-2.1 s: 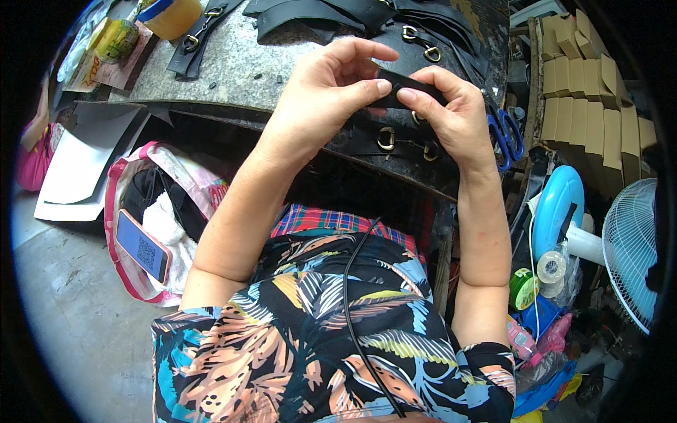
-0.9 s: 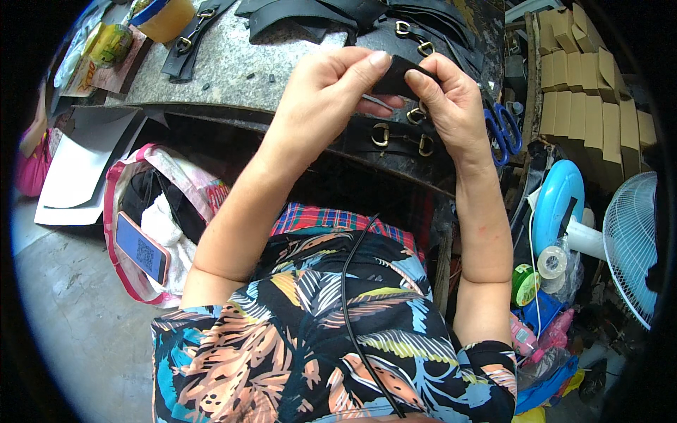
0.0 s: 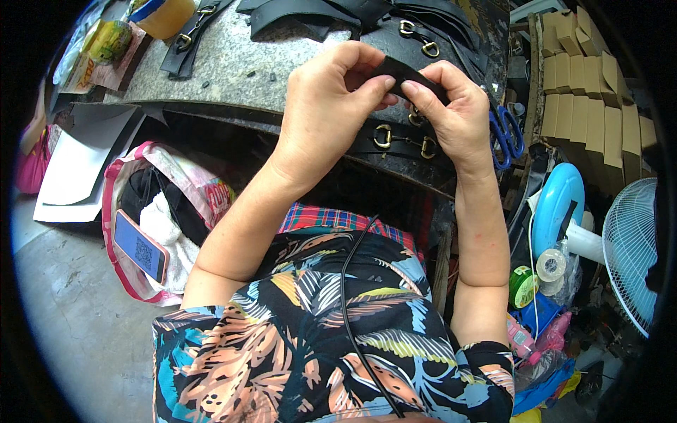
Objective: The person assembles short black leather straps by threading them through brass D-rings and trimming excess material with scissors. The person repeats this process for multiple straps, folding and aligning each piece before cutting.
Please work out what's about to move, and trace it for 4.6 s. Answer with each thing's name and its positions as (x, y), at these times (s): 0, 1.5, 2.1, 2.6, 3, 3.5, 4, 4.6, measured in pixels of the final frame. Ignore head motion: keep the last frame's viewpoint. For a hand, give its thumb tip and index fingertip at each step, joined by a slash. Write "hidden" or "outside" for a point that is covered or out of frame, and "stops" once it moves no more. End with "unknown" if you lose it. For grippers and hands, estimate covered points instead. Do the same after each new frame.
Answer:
black leather strap with brass D-ring hardware: (403, 77) (402, 73) (420, 87) (416, 78) (405, 80) (416, 78) (414, 81) (409, 79)
left hand: (387, 80)/(383, 63) (384, 78)/(385, 64) (388, 100)/(398, 85) (389, 68)/(400, 57) (386, 75)/(389, 68) (391, 70)/(395, 68) (394, 72)/(398, 71) (386, 63)/(403, 69)
right hand: (401, 87)/(409, 88) (401, 79)/(399, 74) (404, 86)/(411, 87) (408, 83)/(408, 77) (401, 84)/(407, 68) (410, 81)/(415, 66) (424, 68)/(420, 64) (415, 82)/(414, 68)

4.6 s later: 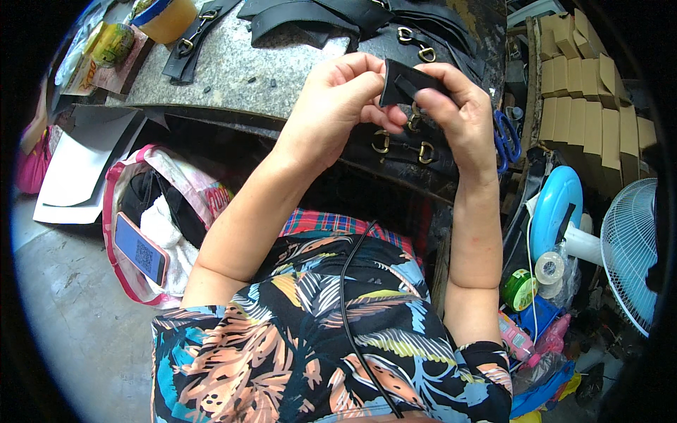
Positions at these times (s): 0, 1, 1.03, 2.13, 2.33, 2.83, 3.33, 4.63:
black leather strap with brass D-ring hardware: (406, 86) (399, 97) (400, 98) (401, 94) (407, 88) (413, 88) (408, 90) (406, 103)
left hand: (384, 70)/(401, 76) (388, 80)/(395, 91) (389, 80)/(396, 93) (388, 94)/(389, 85) (391, 91)/(389, 78) (394, 98)/(394, 89) (397, 80)/(403, 73) (394, 89)/(397, 88)
right hand: (413, 88)/(412, 75) (406, 104)/(413, 94) (407, 105)/(414, 95) (398, 91)/(408, 93) (400, 86)/(408, 88) (402, 86)/(409, 87) (410, 83)/(408, 87) (405, 104)/(406, 78)

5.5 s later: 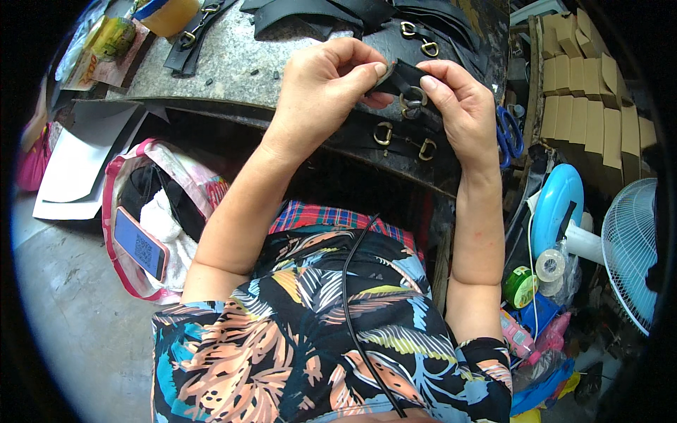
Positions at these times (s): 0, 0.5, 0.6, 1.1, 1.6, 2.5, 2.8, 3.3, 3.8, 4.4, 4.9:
black leather strap with brass D-ring hardware: (404, 80) (410, 80) (410, 75) (405, 63) (402, 63) (409, 77) (405, 56) (402, 54) (408, 59) (406, 56) (412, 54)
left hand: (381, 65)/(384, 64) (383, 69)/(393, 65) (380, 64)/(388, 54) (388, 50)/(388, 52) (392, 49)/(395, 51) (397, 69)/(397, 61) (389, 46)/(391, 47) (384, 39)/(391, 39) (379, 41)/(392, 46) (374, 37)/(384, 41) (401, 53)/(388, 37)
right hand: (420, 78)/(408, 68) (427, 68)/(414, 67) (428, 64)/(417, 62) (410, 50)/(407, 50) (400, 68)/(423, 67) (413, 59)/(413, 67) (442, 44)/(421, 42) (427, 52)/(412, 49) (432, 52)/(421, 58) (436, 50)/(420, 57) (416, 60)/(411, 51)

